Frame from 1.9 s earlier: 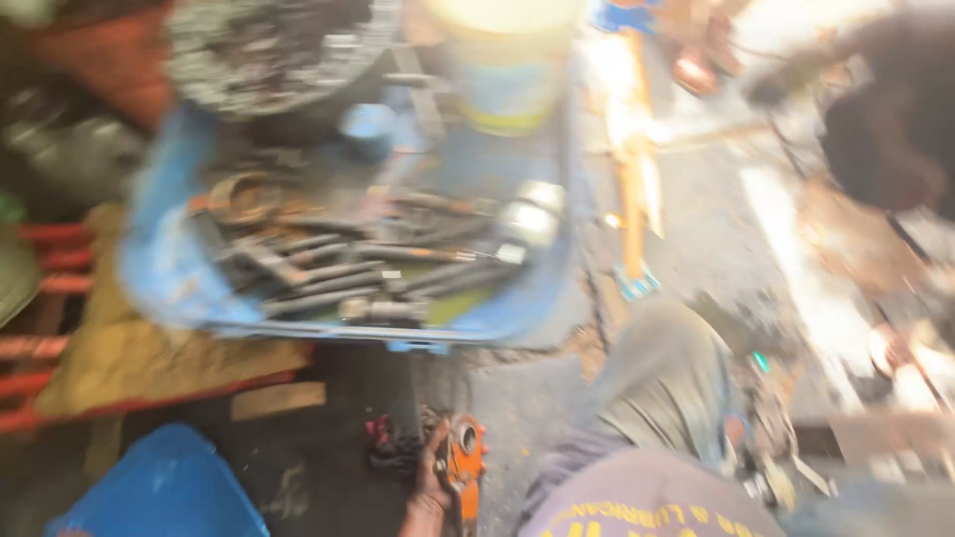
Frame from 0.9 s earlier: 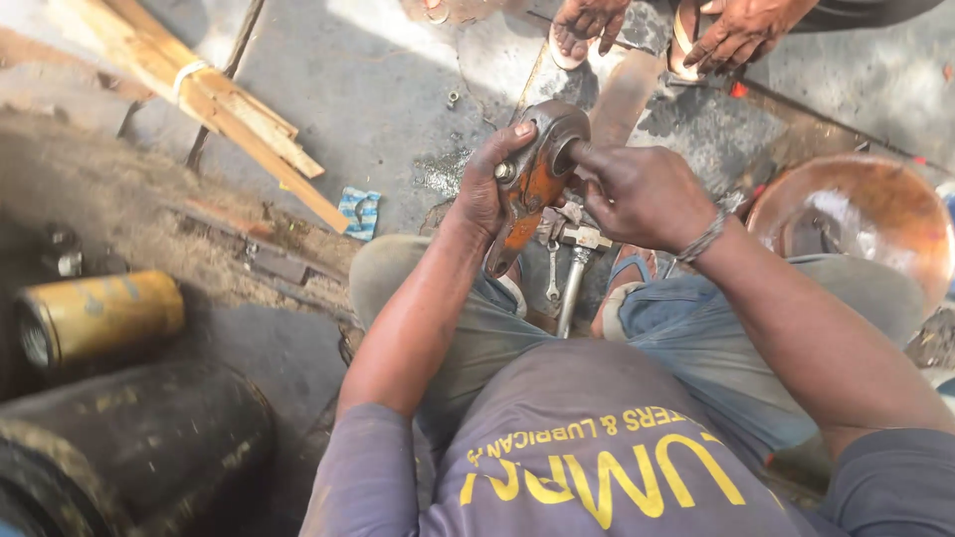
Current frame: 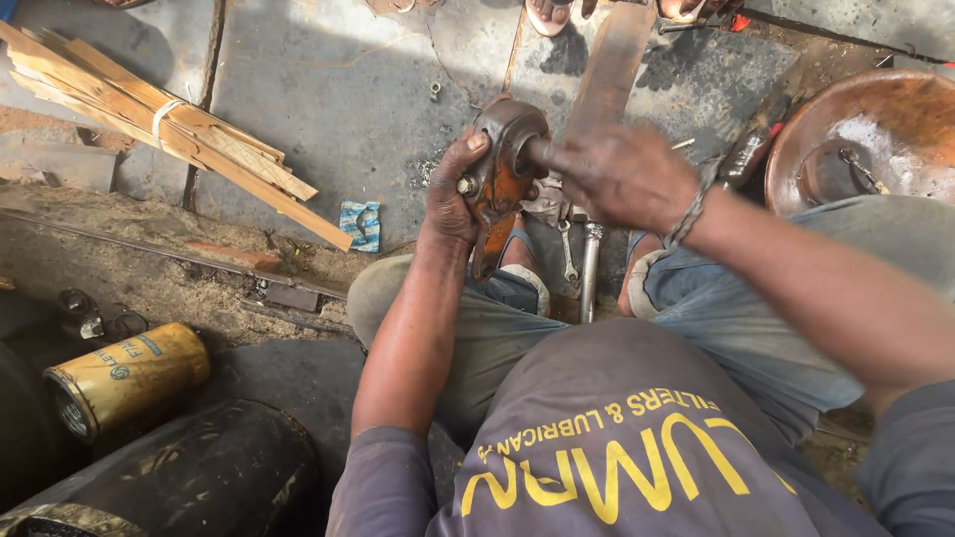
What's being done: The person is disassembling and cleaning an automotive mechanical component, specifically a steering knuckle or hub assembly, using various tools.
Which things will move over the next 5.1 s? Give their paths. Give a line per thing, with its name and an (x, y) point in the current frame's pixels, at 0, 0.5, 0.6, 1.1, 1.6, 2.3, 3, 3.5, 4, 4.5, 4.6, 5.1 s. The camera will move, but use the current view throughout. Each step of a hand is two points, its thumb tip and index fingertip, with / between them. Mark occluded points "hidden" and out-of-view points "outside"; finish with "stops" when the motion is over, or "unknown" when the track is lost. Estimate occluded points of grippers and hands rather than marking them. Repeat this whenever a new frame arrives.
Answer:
orange and grey metal slack adjuster: (504, 172) (509, 174) (508, 173) (509, 176) (509, 173) (527, 180) (534, 137) (519, 170) (504, 170) (506, 166) (504, 167) (469, 171)
left hand: (473, 145)/(504, 99) (487, 145)/(512, 104) (485, 144)/(514, 102) (482, 147)/(509, 102) (488, 148)/(508, 102) (527, 170)/(511, 111) (445, 139)/(460, 105) (438, 131)/(513, 111) (444, 140)/(509, 107) (457, 146)/(508, 107) (460, 147)/(500, 106) (403, 143)/(467, 110)
right hand: (562, 181)/(526, 154) (559, 184)/(543, 151) (556, 197)/(536, 157) (548, 217)/(527, 174) (544, 195)/(536, 151) (547, 218)/(531, 181) (558, 142)/(553, 140) (565, 165)/(563, 124) (540, 208)/(510, 146) (536, 221)/(519, 170) (526, 233)/(513, 168) (534, 210)/(492, 152)

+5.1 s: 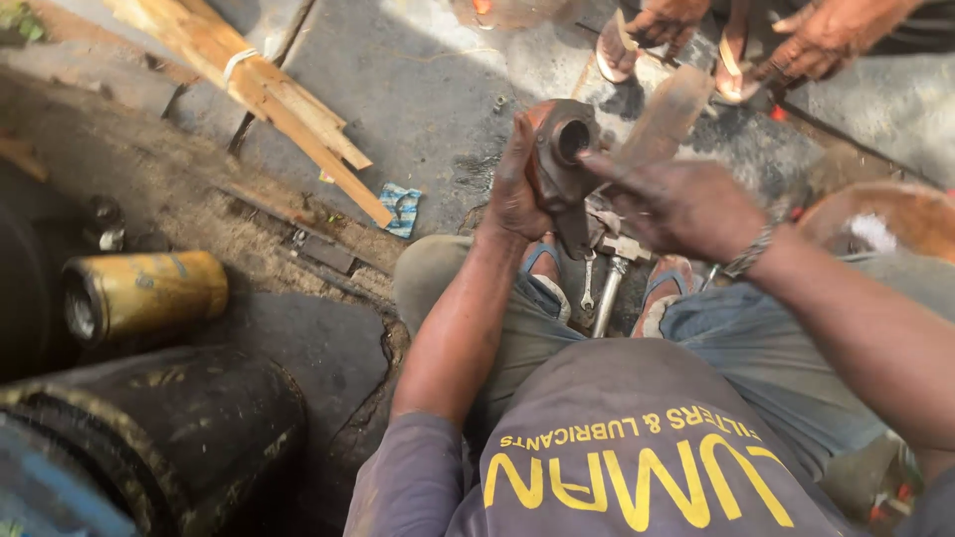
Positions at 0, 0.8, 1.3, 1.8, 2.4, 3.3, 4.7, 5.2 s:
orange and grey metal slack adjuster: (564, 164) (395, 421) (419, 440) (419, 411) (534, 220) (614, 106) (602, 108) (595, 104)
left hand: (516, 123)/(575, 110) (301, 424)/(365, 367) (323, 454)/(383, 375) (318, 403)/(396, 350) (460, 227)/(512, 165) (575, 60)/(619, 68) (560, 71)/(610, 80) (556, 66)/(604, 80)
right hand: (616, 214)/(594, 151) outside unknown

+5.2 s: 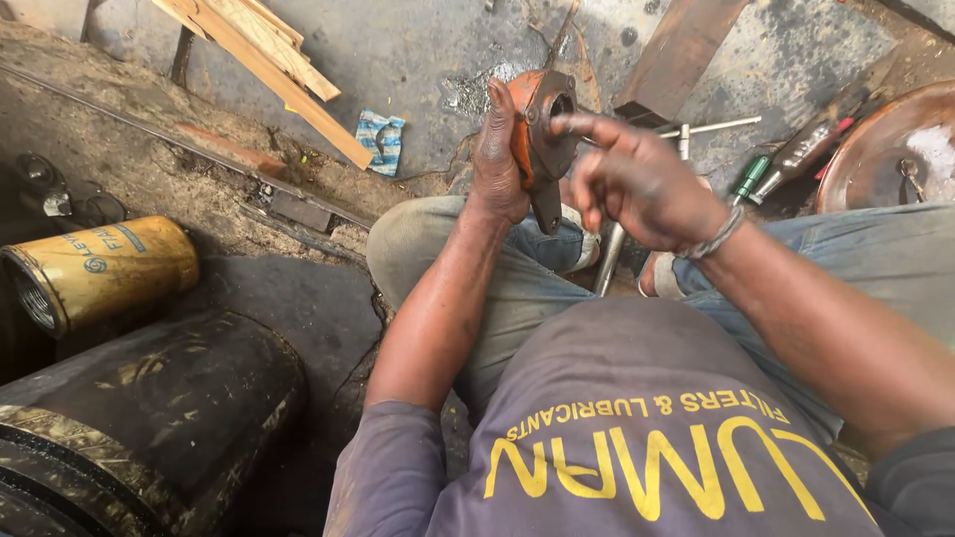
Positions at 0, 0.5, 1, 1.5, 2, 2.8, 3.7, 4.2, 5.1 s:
orange and grey metal slack adjuster: (543, 134) (552, 151) (546, 144) (532, 141) (516, 144) (445, 124) (403, 99) (395, 92) (380, 79)
dirty grey cloth rag: hidden hidden hidden hidden hidden (583, 24) (652, 202) (759, 142) (691, 171)
short brass-coloured metal pin: hidden hidden hidden hidden hidden hidden (485, 208) (485, 208) (508, 115)
left hand: (489, 92)/(556, 92) (509, 102)/(567, 96) (506, 106)/(556, 105) (486, 100)/(531, 100) (460, 107)/(521, 98) (379, 100)/(432, 92) (424, 64)/(417, 64) (433, 79)/(405, 46) (500, 24)/(491, 5)
right hand: (582, 167)/(556, 127) (571, 205)/(568, 167) (578, 205)/(564, 159) (570, 197)/(553, 143) (575, 184)/(546, 132) (582, 2)/outside (665, 172)/(669, 156) (777, 112)/(795, 125) (701, 168)/(718, 146)

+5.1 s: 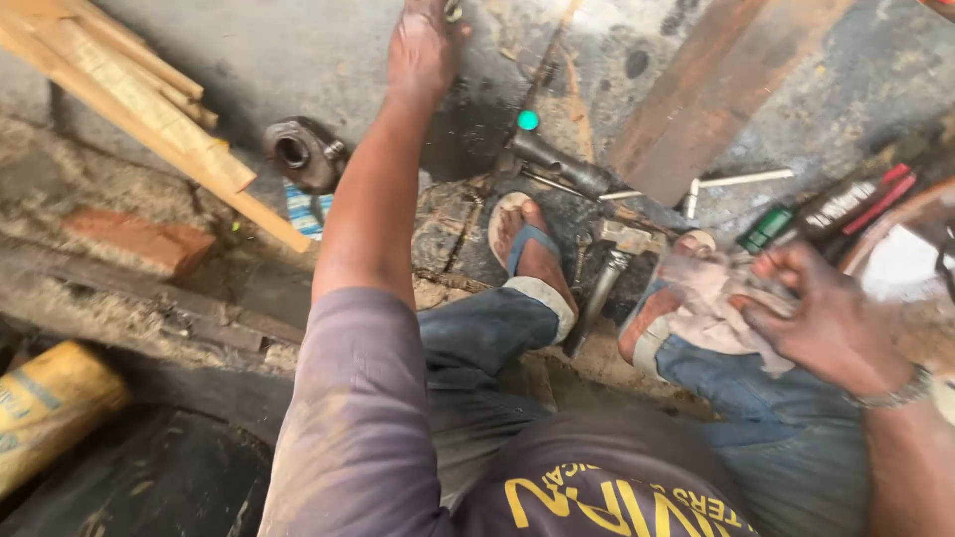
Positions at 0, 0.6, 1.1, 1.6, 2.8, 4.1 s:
dirty grey cloth rag: (724, 301) (687, 253) (772, 303) outside (893, 439) hidden
short brass-coloured metal pin: (484, 174) (503, 77) (474, 213) (536, 184) (658, 340) (484, 253)
steel T-handle socket wrench: (695, 185) (682, 194) (719, 246) outside hidden hidden
left hand: (464, 25)/outside (515, 88)/(534, 80) (513, 232)/(519, 248) (590, 197)/(582, 218) (816, 483)/(769, 458) (576, 251)/(552, 234)
right hand: (738, 302)/(765, 271) (686, 204)/(701, 173) (776, 251)/(773, 251) outside (855, 409)/(862, 360) (496, 183)/(481, 165)

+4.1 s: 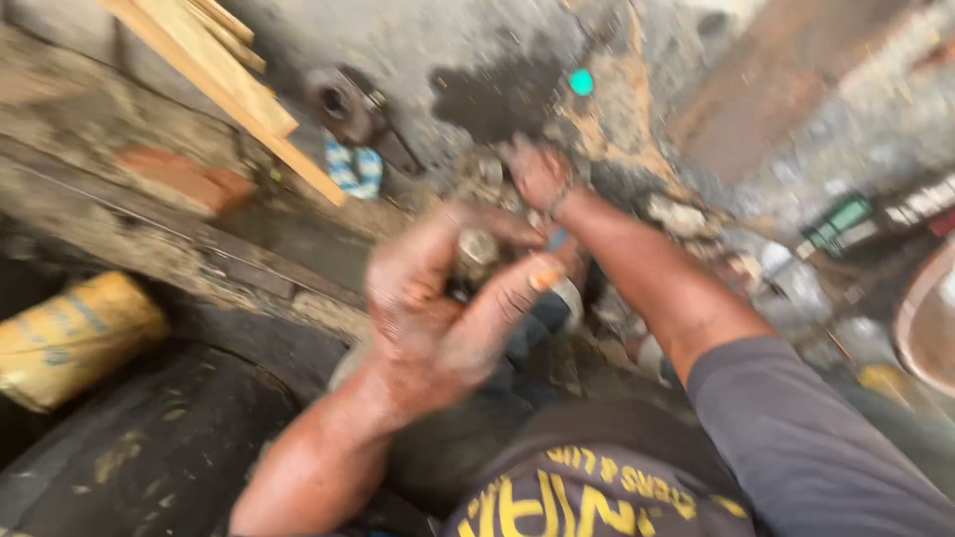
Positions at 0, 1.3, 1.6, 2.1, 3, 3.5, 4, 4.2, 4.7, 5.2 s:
short brass-coloured metal pin: (476, 254) (590, 219) (615, 232) (698, 272) hidden hidden (911, 321) outside outside outside
silver open-ended spanner: hidden hidden hidden hidden hidden hidden (933, 325) outside outside outside
green-handled screwdriver: (828, 228) (828, 228) (828, 228) (828, 228) (828, 228) (831, 200) outside outside (884, 495) (949, 517)
dark steel tubular socket: hidden (613, 210) (622, 191) (623, 208) (764, 277) (874, 302) outside outside (874, 480) outside
steel engine valve: hidden hidden hidden hidden (739, 265) (789, 219) outside outside hidden hidden
steel engine valve: (744, 272) (744, 272) (744, 272) hidden hidden hidden outside outside outside (915, 491)
left hand: (553, 265)/(530, 244) (660, 250)/(634, 219) (684, 273)/(661, 238) (740, 314)/(730, 281) (589, 221)/(588, 215) (595, 238)/(586, 229) (882, 363)/(890, 353) outside outside outside
right hand: (520, 172)/(506, 153) (604, 227)/(626, 207) (613, 218)/(634, 188) (602, 227)/(613, 211) (714, 274)/(731, 293) (772, 226)/(799, 230) outside outside (848, 477)/(858, 464) (904, 489)/(931, 504)

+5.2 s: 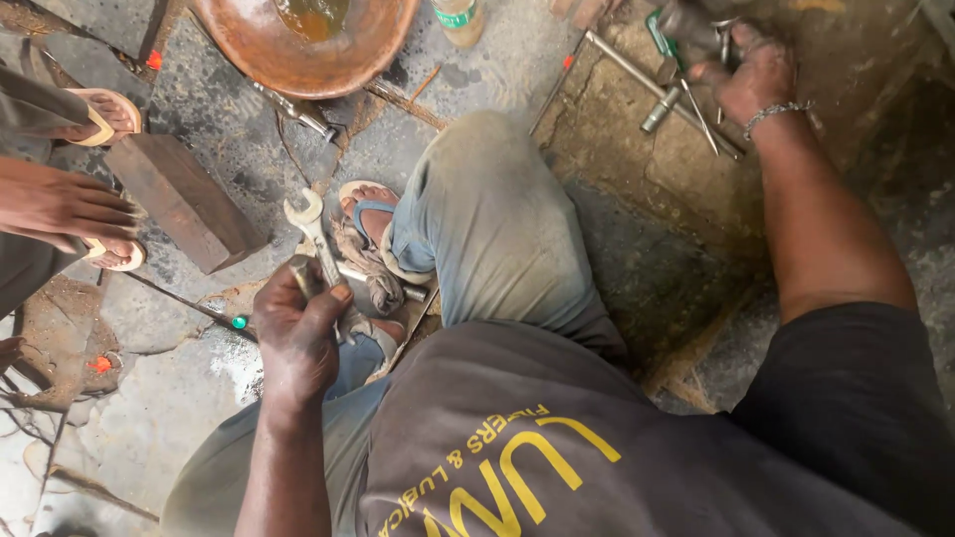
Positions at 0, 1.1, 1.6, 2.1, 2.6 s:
short brass-coloured metal pin: (304, 277) (397, 248) (545, 206) (491, 180) (575, 158)
silver open-ended spanner: (321, 254) (421, 221) (595, 201) (690, 70) hidden
dark steel tubular socket: (689, 24) (710, 30) (710, 30) hidden hidden
steel engine valve: (725, 42) hidden (722, 70) (722, 70) hidden
left hand: (340, 292)/(336, 281) (443, 256)/(426, 262) (557, 229)/(565, 197) (506, 193)/(515, 174) (560, 132)/(588, 128)
right hand: (697, 73)/(729, 33) (678, 79)/(672, 74) (610, 168)/(590, 162) (730, 53)/(730, 50) (657, 113)/(605, 114)

